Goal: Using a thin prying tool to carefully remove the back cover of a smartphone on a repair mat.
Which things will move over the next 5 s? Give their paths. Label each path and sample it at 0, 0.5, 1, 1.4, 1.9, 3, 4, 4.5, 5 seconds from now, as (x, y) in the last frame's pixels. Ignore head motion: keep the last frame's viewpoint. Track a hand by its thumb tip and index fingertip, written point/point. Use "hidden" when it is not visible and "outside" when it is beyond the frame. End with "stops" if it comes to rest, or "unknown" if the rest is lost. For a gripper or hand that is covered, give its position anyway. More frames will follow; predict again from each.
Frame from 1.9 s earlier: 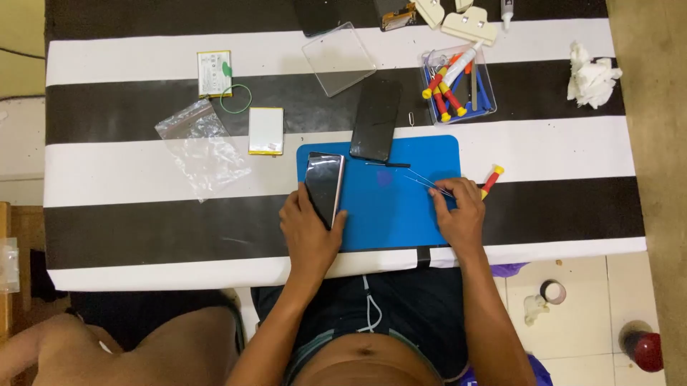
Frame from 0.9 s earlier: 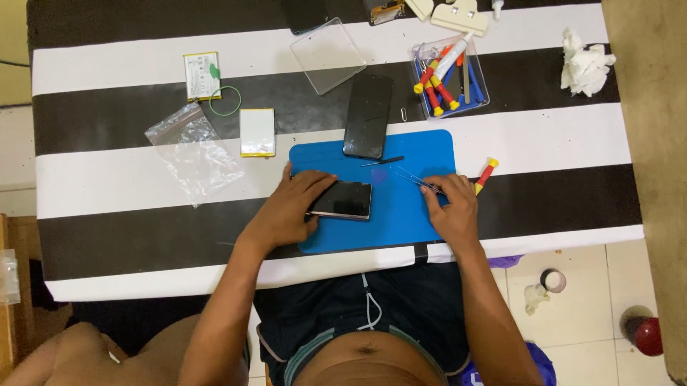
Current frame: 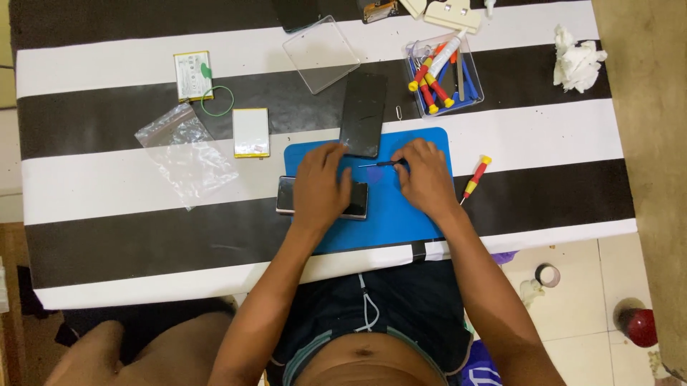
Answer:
black smartphone: (363, 115) (375, 100) (397, 84) (386, 84) stops
clear plastic lid: (321, 55) (321, 55) (321, 55) (328, 60) (327, 75) stops
small black screwdriver: (384, 163) (421, 168) (445, 138) (465, 114) (462, 112) (449, 115) (392, 203) (392, 205) (388, 208)
left hand: (346, 168)/(346, 149) (391, 124)/(350, 80) (407, 97)/(374, 60) (333, 106)/(332, 99) (355, 105)/(352, 99) (362, 153)/(364, 129) (335, 220)/(331, 175) (342, 223)/(324, 183) (345, 181)/(324, 179)
right hand: (398, 165)/(394, 162) (430, 173)/(429, 170) (460, 147)/(460, 142) (470, 116)/(469, 114) (467, 115)/(464, 114) (462, 121)/(460, 117) (393, 208)/(394, 203) (393, 211)/(395, 201) (350, 251)/(356, 214)

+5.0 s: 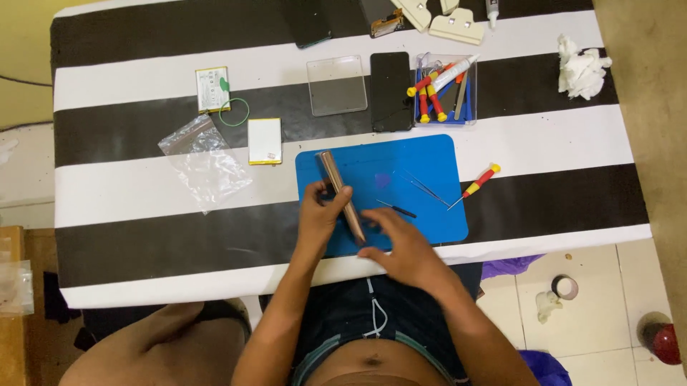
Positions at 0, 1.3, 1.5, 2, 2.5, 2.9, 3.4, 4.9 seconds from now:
bronze foldable smartphone: (341, 197) (354, 190) (343, 189) (346, 185) (340, 182) (342, 184) (337, 187) (350, 189)
metal tweezers: (427, 190) (427, 190) (427, 190) (414, 176) (416, 171) (423, 172) stops
blue plastic prying pick: (383, 180) (383, 180) (383, 180) (383, 180) (383, 180) (381, 182) (383, 189) (368, 148)
left hand: (352, 185)/(333, 185) (351, 175)/(352, 163) (333, 172)/(340, 162) (340, 176)/(341, 160) (333, 169)/(341, 157) (332, 171)/(343, 160) (321, 171)/(331, 154) (355, 177)/(359, 166)
right hand: (357, 252)/(363, 217) (402, 160)/(406, 162) (409, 190)/(417, 179) (411, 176)/(410, 175) (414, 171)/(410, 166) (384, 187)/(379, 177) (377, 190)/(378, 183) (365, 150)/(364, 150)

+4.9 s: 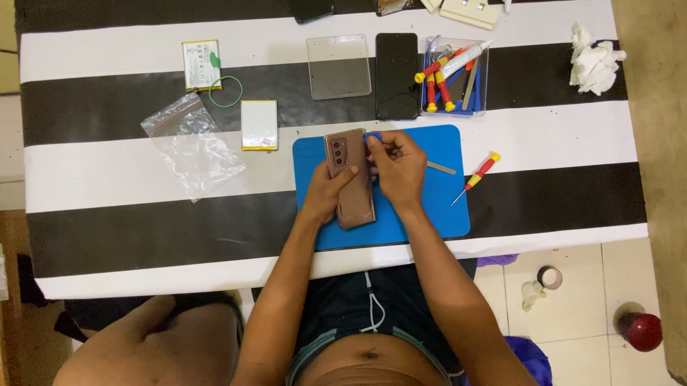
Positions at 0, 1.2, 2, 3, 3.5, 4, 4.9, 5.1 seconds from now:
blue plastic prying pick: (374, 137) (372, 153) (376, 175) (379, 199) (380, 210) (381, 218) (376, 129) (374, 129)
left hand: (357, 167)/(361, 155) (356, 168)/(362, 161) (368, 164)/(372, 160) (372, 165)/(374, 156) (372, 165)/(374, 154) (366, 168)/(371, 150) (359, 142)/(346, 121) (360, 142)/(344, 122)
right hand: (370, 139)/(369, 139) (371, 153)/(371, 156) (376, 178)/(375, 181) (379, 198)/(378, 204) (380, 209)/(381, 215) (380, 217)/(380, 223) (382, 127)/(380, 142) (380, 127)/(379, 141)

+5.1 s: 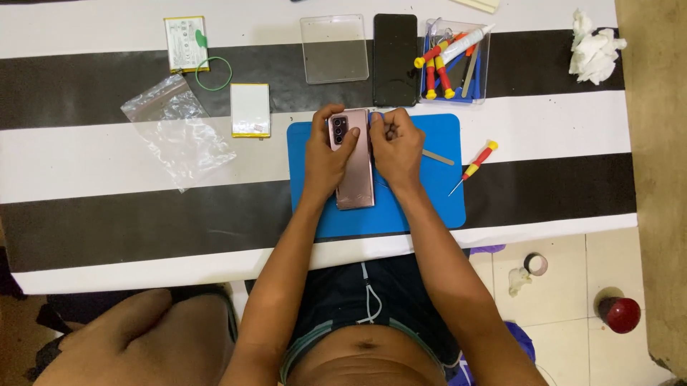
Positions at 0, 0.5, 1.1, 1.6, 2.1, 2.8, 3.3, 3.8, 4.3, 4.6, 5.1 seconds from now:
blue plastic prying pick: (374, 117) (370, 113) (371, 148) (373, 180) (375, 193) (370, 141) (371, 155) (373, 169) (377, 201) (378, 203) (377, 208)
right hand: (379, 115)/(378, 130) (368, 112)/(369, 126) (369, 149)/(370, 162) (373, 183)/(375, 195) (375, 197)/(376, 207) (368, 142)/(371, 156) (367, 116)/(369, 132) (373, 172)/(374, 187) (376, 204)/(375, 216) (377, 208)/(375, 219) (377, 213)/(377, 224)

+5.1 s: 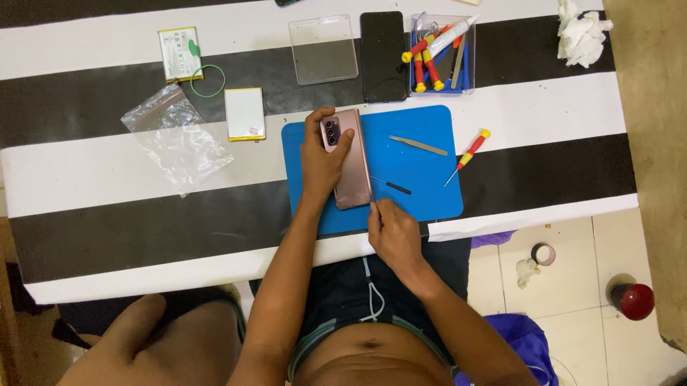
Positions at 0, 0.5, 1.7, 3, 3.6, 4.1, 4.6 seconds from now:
bronze foldable smartphone: (347, 159) (348, 157) (337, 171) stops
blue plastic prying pick: (374, 202) (390, 184) (388, 162) (386, 153) stops
left hand: (353, 131)/(333, 112) (358, 131)/(329, 101) (331, 181)/(333, 152) (359, 172)/(346, 139) stops
right hand: (373, 206)/(375, 216) (389, 183)/(390, 186) (389, 161)/(392, 178) (383, 150)/(392, 169) stops

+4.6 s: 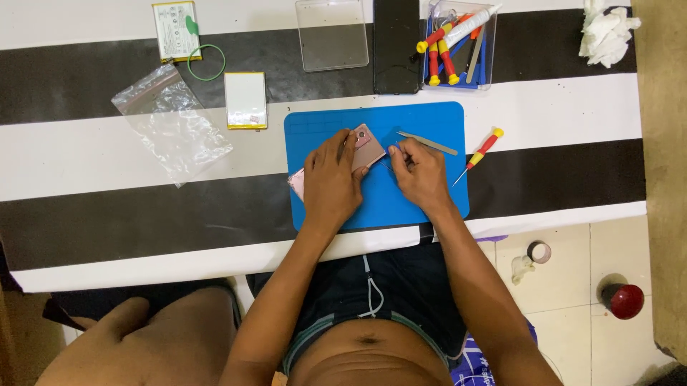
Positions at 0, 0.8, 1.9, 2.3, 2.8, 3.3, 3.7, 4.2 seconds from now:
bronze foldable smartphone: (337, 166) (337, 166) (346, 177) (346, 181) (348, 181) (349, 182) (350, 180) (354, 165)
blue plastic prying pick: (396, 147) (394, 145) (384, 163) (388, 153) (386, 166) (384, 179) (383, 191) (390, 141)
left hand: (365, 168)/(354, 133) (366, 168)/(354, 133) (355, 169)/(342, 134) (358, 169)/(344, 142) (356, 166)/(344, 142) (355, 168)/(341, 143) (364, 164)/(347, 155) (353, 154)/(337, 137)
right hand: (392, 144)/(399, 161) (392, 140)/(398, 159) (391, 156)/(395, 179) (391, 153)/(390, 169) (354, 198)/(357, 211) (348, 236)/(355, 242) (388, 182)/(377, 198) (388, 138)/(385, 149)

